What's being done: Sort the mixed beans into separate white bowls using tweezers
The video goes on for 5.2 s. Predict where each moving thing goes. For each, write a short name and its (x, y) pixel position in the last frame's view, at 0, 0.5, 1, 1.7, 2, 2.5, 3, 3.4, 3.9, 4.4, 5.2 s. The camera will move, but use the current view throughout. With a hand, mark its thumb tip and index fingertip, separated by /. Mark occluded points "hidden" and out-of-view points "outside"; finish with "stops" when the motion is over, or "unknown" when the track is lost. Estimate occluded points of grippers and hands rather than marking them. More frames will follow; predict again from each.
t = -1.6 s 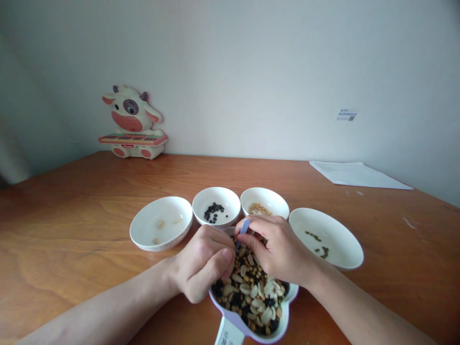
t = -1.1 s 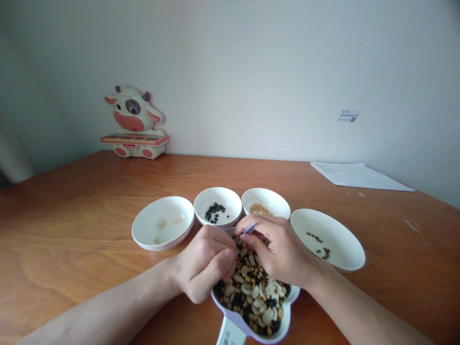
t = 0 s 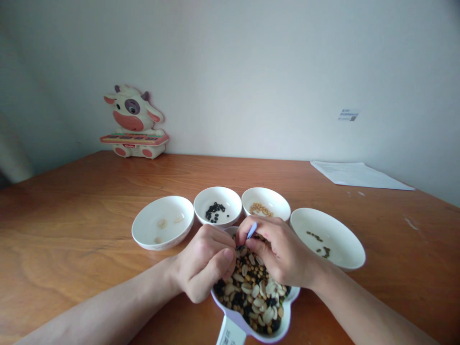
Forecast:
light purple tweezers: (249, 236) (247, 235) (263, 216) (181, 193) (244, 189) (249, 229) (250, 231) (249, 230) (248, 230) (252, 226) (248, 236)
left hand: (234, 252)/(224, 284) (234, 252)/(224, 285) (234, 253)/(224, 286) (231, 261)/(221, 293) (230, 260)/(219, 291) (237, 254)/(226, 284) (235, 249)/(224, 281) stops
right hand: (247, 241)/(243, 248) (246, 236)/(243, 248) (259, 212)/(255, 218) (176, 190)/(177, 194) (235, 191)/(234, 196) (244, 232)/(245, 241) (245, 232)/(252, 246) (244, 232)/(254, 247) (243, 233)/(251, 248) (247, 227)/(257, 246) (244, 239)/(260, 256)

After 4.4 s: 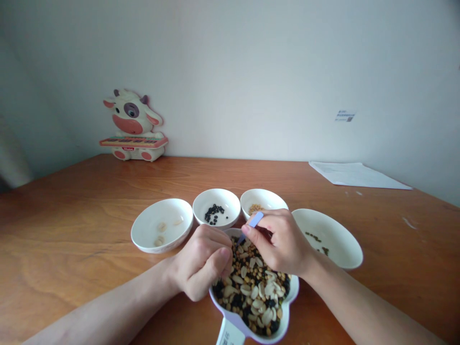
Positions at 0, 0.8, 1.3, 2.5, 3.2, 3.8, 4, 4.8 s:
light purple tweezers: (250, 227) (246, 237) (251, 233) (250, 225) (245, 230) (247, 227) (251, 222) (250, 224)
right hand: (245, 228)/(255, 246) (243, 240)/(259, 256) (247, 233)/(258, 255) (245, 226)/(254, 242) (240, 234)/(249, 248) (243, 230)/(254, 247) (246, 223)/(253, 238) (245, 225)/(250, 239)

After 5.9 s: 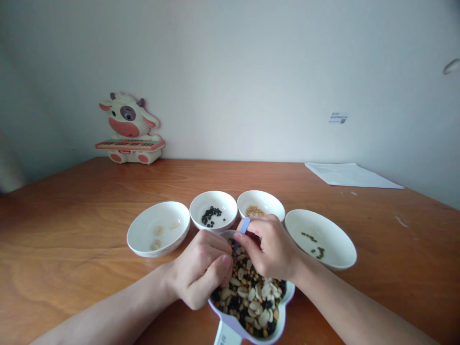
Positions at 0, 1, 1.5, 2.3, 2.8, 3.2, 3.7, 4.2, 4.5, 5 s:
light purple tweezers: (242, 232) (243, 231) (251, 213) (251, 223) (244, 228) stops
left hand: (231, 259)/(222, 291) (231, 259)/(222, 290) (238, 263)/(226, 294) (237, 266)/(224, 296) (234, 263)/(224, 295) (235, 262)/(225, 295) (236, 264)/(225, 295) (239, 269)/(227, 298) (239, 267)/(227, 297) (236, 264)/(225, 296)
right hand: (238, 236)/(245, 251) (237, 234)/(245, 249) (248, 213)/(249, 228) (245, 224)/(251, 241) (237, 234)/(253, 249) (236, 232)/(250, 248) (236, 233)/(249, 247) (234, 230)/(249, 246) (234, 230)/(243, 245) (235, 233)/(247, 248)

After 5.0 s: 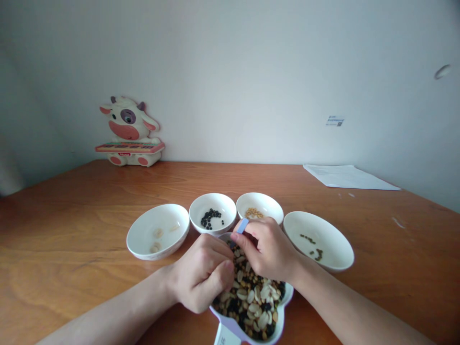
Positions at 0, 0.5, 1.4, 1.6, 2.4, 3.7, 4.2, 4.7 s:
left hand: (235, 265)/(225, 298) (234, 265)/(225, 298) (235, 265)/(226, 299) (238, 268)/(227, 299) (238, 273)/(225, 301) stops
right hand: (234, 235)/(246, 250) (238, 232)/(247, 247) (240, 227)/(250, 243) (241, 227)/(250, 243) (240, 234)/(255, 247) (236, 241)/(247, 256) stops

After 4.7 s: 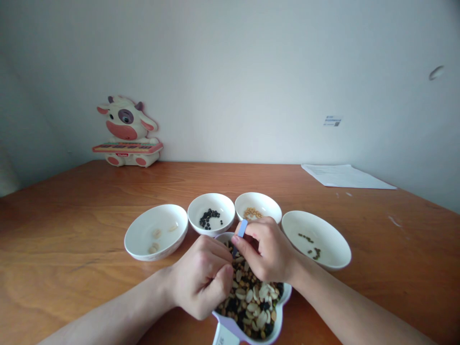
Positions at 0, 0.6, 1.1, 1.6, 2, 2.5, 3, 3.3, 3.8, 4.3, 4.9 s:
light purple tweezers: (241, 234) (235, 239) (238, 235) (240, 234) (239, 235) (244, 230) (236, 205) (250, 209) (275, 192) (269, 196) (240, 236)
left hand: (236, 271)/(224, 304) (236, 274)/(216, 296) (235, 270)/(224, 299) (234, 269)/(224, 298) (234, 268)/(225, 299) (234, 269)/(224, 299) (230, 274)/(215, 303) (231, 274)/(214, 302) (234, 271)/(220, 302) (232, 271)/(219, 301) (233, 270)/(223, 301)
right hand: (235, 241)/(249, 254) (230, 248)/(249, 259) (232, 241)/(245, 254) (235, 240)/(247, 254) (235, 243)/(249, 253) (238, 237)/(253, 252) (231, 204)/(238, 220) (245, 207)/(251, 225) (271, 190)/(281, 211) (266, 194)/(276, 215) (236, 240)/(248, 254)

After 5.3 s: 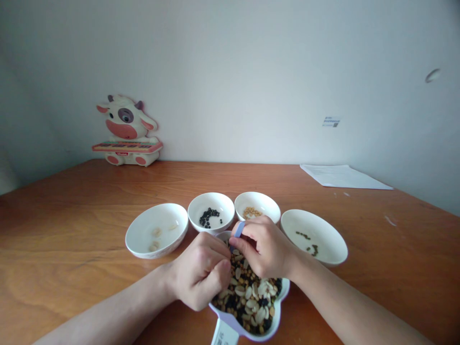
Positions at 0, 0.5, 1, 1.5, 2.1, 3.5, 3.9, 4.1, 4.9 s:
light purple tweezers: (237, 234) (238, 234) (248, 214) (242, 209) (234, 231) (242, 226) (239, 229) (239, 228) (263, 200)
right hand: (234, 240)/(240, 253) (233, 239)/(241, 254) (244, 214)/(247, 228) (240, 208)/(242, 224) (229, 235)/(243, 249) (237, 231)/(244, 244) (236, 232)/(250, 247) (236, 231)/(249, 246) (257, 200)/(265, 221)

